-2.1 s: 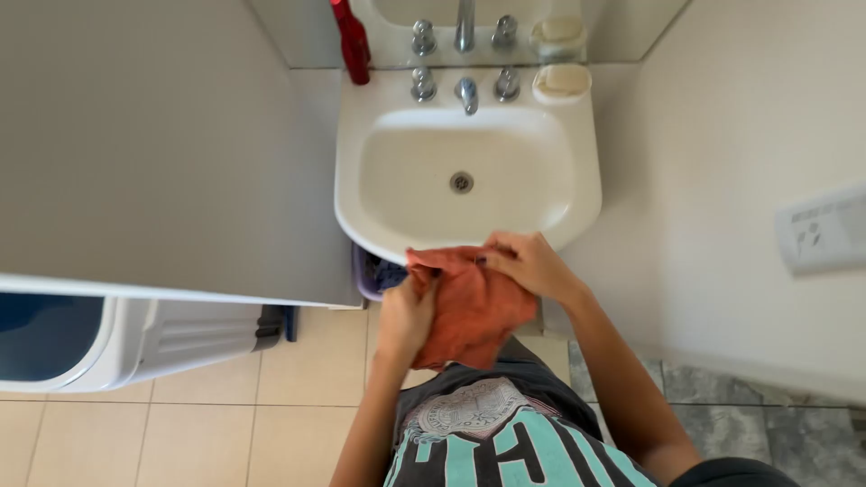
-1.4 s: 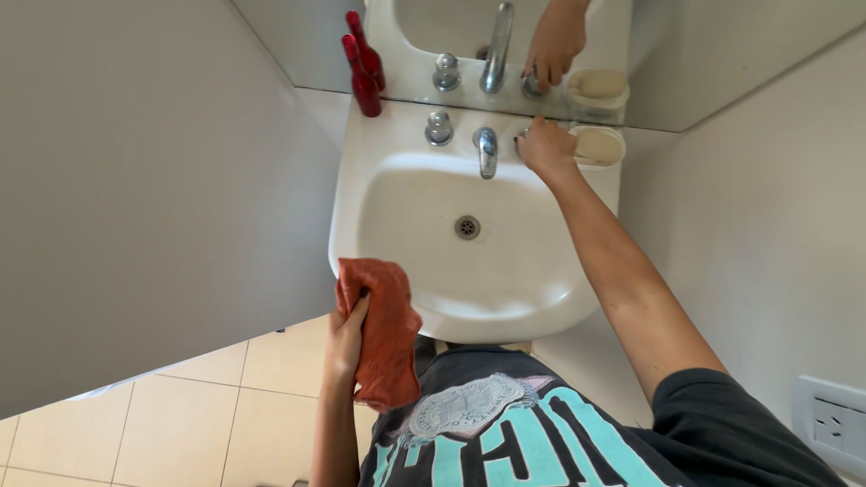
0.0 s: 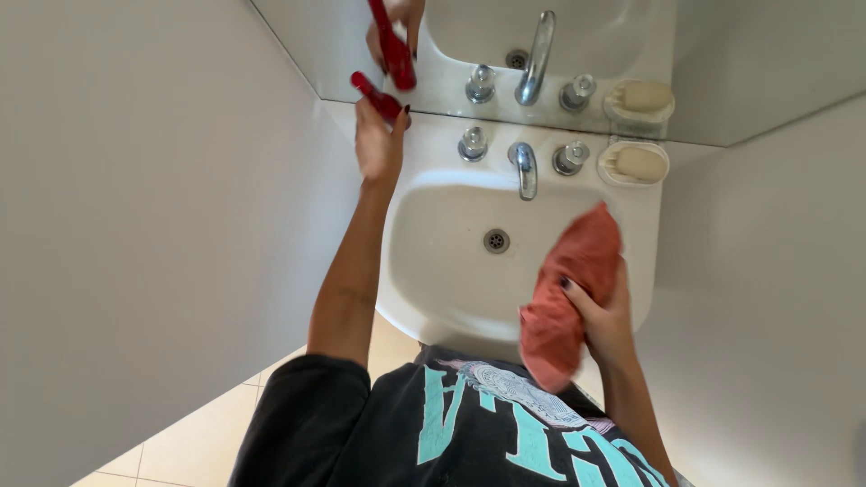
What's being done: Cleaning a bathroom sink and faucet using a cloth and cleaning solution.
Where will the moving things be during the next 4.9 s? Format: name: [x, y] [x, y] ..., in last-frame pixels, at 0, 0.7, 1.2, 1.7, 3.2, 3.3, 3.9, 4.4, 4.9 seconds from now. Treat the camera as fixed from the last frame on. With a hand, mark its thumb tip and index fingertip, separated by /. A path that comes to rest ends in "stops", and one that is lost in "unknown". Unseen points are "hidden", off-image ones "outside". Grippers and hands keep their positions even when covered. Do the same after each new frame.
orange-red cloth: [571, 291] [388, 186] [384, 223] [400, 173] [469, 318] [556, 293] [492, 297] [507, 288] [449, 292]
slim dark red bottle: [380, 100] [285, 313] [247, 344] [268, 388] [319, 326] [322, 321] [291, 351] [308, 337] [321, 321]
left hand: [403, 111]/[380, 105] [333, 318]/[297, 303] [311, 332]/[269, 323] [329, 361]/[282, 356] [359, 317]/[320, 301] [362, 314]/[324, 297] [334, 346]/[292, 334] [352, 330]/[312, 316] [359, 319]/[319, 301]
right hand: [567, 282]/[592, 248] [373, 212]/[358, 205] [375, 222]/[364, 207] [382, 170]/[371, 156] [474, 313]/[452, 290] [534, 297]/[517, 274] [487, 318]/[478, 304] [508, 294]/[501, 290] [464, 290]/[446, 283]

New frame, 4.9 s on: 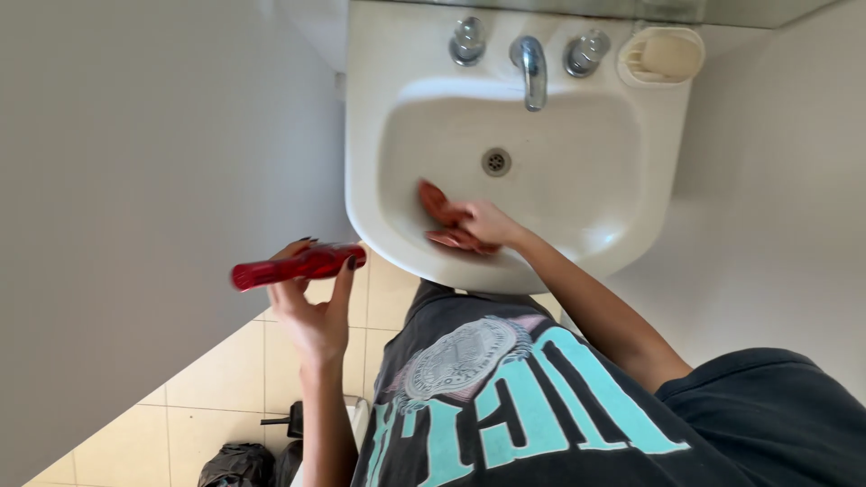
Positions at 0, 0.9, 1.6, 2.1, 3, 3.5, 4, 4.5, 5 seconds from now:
orange-red cloth: [447, 219] [562, 230] [535, 208] [423, 166] [411, 226] [409, 250] stops
slim dark red bottle: [300, 266] outside [366, 8] stops
clear bottle of pink cleaner: hidden hidden hidden hidden hidden hidden [538, 192] [587, 233] [675, 455]
gold bottle cap: hidden hidden hidden hidden hidden hidden hidden [602, 241] [723, 478]
left hand: [348, 257]/[299, 241] [393, 5]/outside [425, 67]/[396, 47] [413, 199]/[407, 170] [424, 277]/[423, 237] [500, 325]/[493, 315] [466, 304]/[472, 304] [525, 353]/[528, 351] [684, 463]/[678, 418]
right hand: [463, 216]/[443, 210] [566, 246]/[552, 221] [542, 218]/[548, 197] [483, 252]/[475, 229] [586, 354]/[579, 341] [555, 255]/[554, 250] [550, 181]/[554, 174] [594, 239]/[602, 233] [690, 457]/[714, 461]

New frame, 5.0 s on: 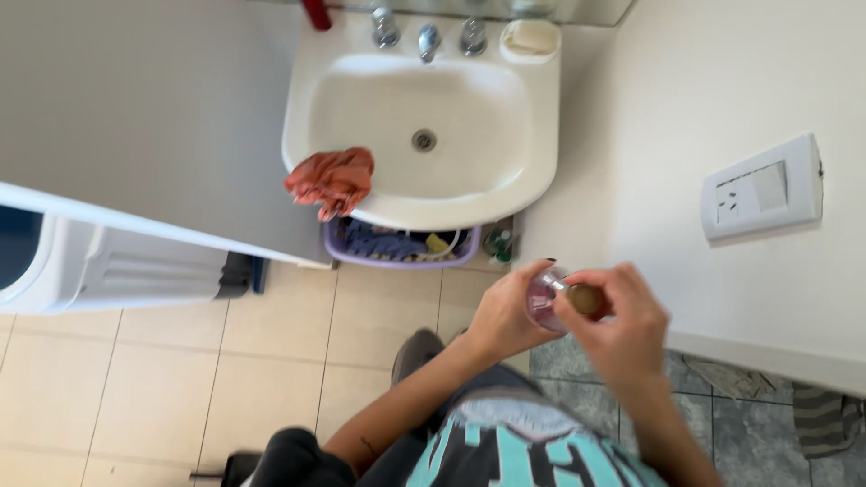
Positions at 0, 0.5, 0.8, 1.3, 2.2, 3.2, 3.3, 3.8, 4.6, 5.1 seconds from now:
orange-red cloth: [332, 180] [332, 180] [332, 180] [332, 180] [354, 127] [366, 106] [376, 122] [401, 129] [412, 138] [412, 138]
clear bottle of pink cleaner: [548, 300] [359, 264] [295, 168] [321, 112] [268, 127] [281, 101] [286, 101] [295, 121] [314, 117] [313, 124]
gold bottle cap: [585, 300] [435, 243] [499, 126] [495, 136] hidden hidden hidden hidden [356, 47] [351, 34]
left hand: [569, 326]/[548, 264] [371, 301]/[419, 228] [319, 191]/[327, 121] [334, 128]/[334, 80] [297, 138]/[274, 96] [311, 128]/[303, 73] [312, 125]/[300, 69] [322, 142]/[295, 85] [341, 135]/[341, 75] [344, 145]/[355, 72]
right hand: [555, 289]/[572, 282] [433, 259]/[421, 227] [480, 139]/[473, 104] [477, 146]/[485, 130] [367, 128]/[365, 127] [370, 103]/[370, 112] [391, 119]/[392, 123] [421, 119]/[432, 124] [344, 71]/[342, 42] [320, 45]/[328, 40]

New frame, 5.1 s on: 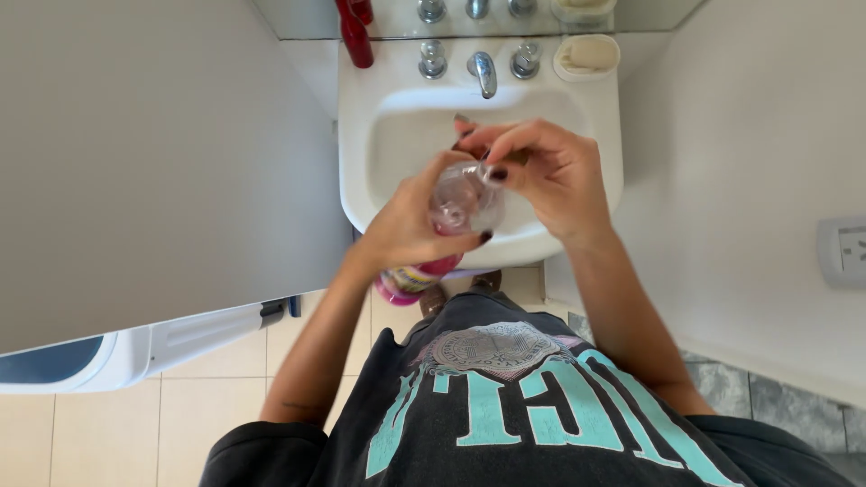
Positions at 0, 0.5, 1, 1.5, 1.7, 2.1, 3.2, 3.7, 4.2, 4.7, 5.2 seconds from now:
orange-red cloth: [467, 146] [467, 146] [467, 146] [467, 146] [467, 146] [467, 146] [467, 146] [467, 146] [467, 146] [467, 146] [462, 182]
clear bottle of pink cleaner: [440, 227] [556, 260] [640, 321] [623, 364] [635, 391] [593, 368] [592, 361] [558, 291] [538, 273] [593, 293] hidden
gold bottle cap: [514, 160] [622, 197] hidden hidden hidden hidden [652, 357] hidden hidden hidden hidden
left hand: [478, 248]/[479, 166] [548, 258]/[554, 180] [619, 325]/[645, 262] [623, 377]/[636, 329] [626, 405]/[650, 358] [596, 356]/[608, 318] [592, 357]/[605, 322] [523, 353]/[519, 329] [504, 360]/[510, 354] [519, 324]/[523, 312] [396, 290]/[403, 280]
right hand: [482, 176]/[480, 162] [618, 176]/[647, 220] [698, 263]/[698, 281] [677, 336]/[672, 341] [665, 376]/[666, 367] [646, 330]/[649, 334] [653, 331]/[641, 339] [551, 305]/[553, 300] [539, 281]/[540, 274] [569, 220]/[566, 217] [460, 163]/[481, 159]

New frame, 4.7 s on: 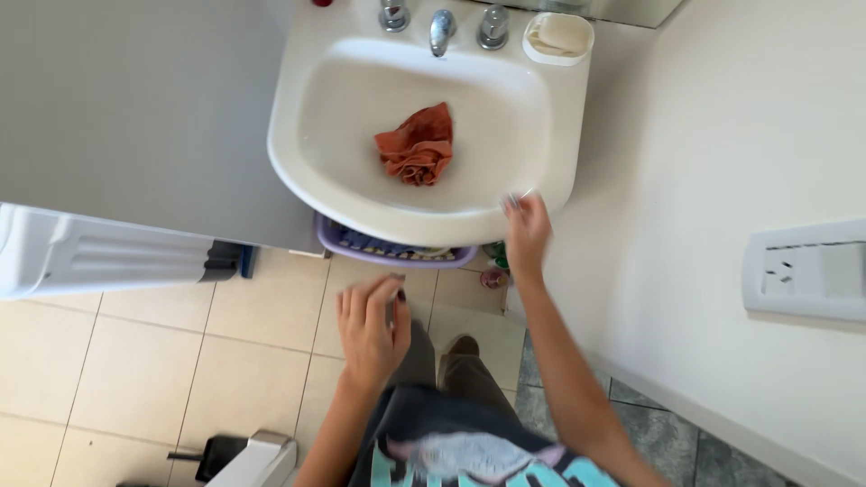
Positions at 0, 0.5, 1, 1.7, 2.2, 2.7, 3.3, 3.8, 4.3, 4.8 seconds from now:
orange-red cloth: [417, 145] [403, 152] [441, 175] [385, 197] [352, 139] [410, 178] [404, 112] [492, 112] [486, 102] [332, 127]
left hand: [397, 299]/[401, 283] [245, 224]/[251, 211] [257, 141]/[270, 134] [243, 177]/[258, 165] [252, 167]/[269, 157] [251, 191]/[268, 177] [239, 192]/[256, 180] [266, 176]/[282, 163] [286, 161]/[301, 148] [268, 186]/[283, 173]
right hand: [510, 207]/[508, 204] [408, 131]/[439, 136] [453, 210]/[442, 201] [373, 227]/[375, 219] [344, 175]/[355, 155] [412, 206]/[413, 185] [403, 141]/[416, 124] [501, 143]/[493, 137] [491, 131]/[478, 115] [316, 166]/[328, 141]

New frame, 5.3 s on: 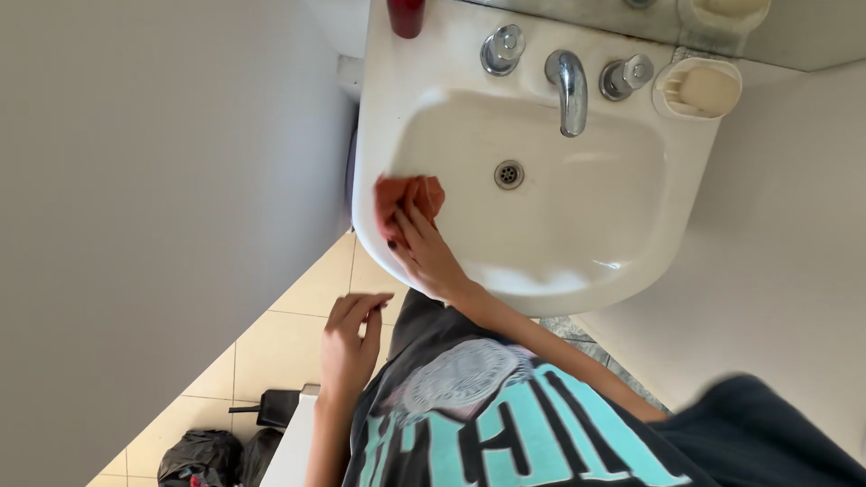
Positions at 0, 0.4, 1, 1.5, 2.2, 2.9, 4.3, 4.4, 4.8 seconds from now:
orange-red cloth: [407, 204] [449, 149] [659, 247] [678, 205] [687, 139] [664, 205] [659, 127] [716, 83] [665, 99]
white soap dish with soap bar: [697, 89] [697, 89] [697, 89] [702, 97] [639, 206] [491, 182] [523, 185] stops
silver blister pack: hidden hidden hidden hidden [701, 80] [701, 80] [568, 213] [543, 239] [497, 246]
left hand: [372, 311]/[390, 299] [404, 303]/[428, 295] [619, 209]/[649, 176] [664, 131]/[695, 74] [598, 236]/[614, 170] [465, 206]/[477, 161] [541, 237]/[537, 247] [523, 256]/[524, 253] [474, 274]/[478, 280]
right hand: [391, 232]/[390, 202] [417, 174]/[432, 159] [618, 272]/[641, 245] [649, 219]/[677, 196] [658, 167]/[680, 139] [644, 231]/[647, 207] [660, 157]/[663, 134] [705, 108]/[716, 90] [605, 31]/[606, 57]

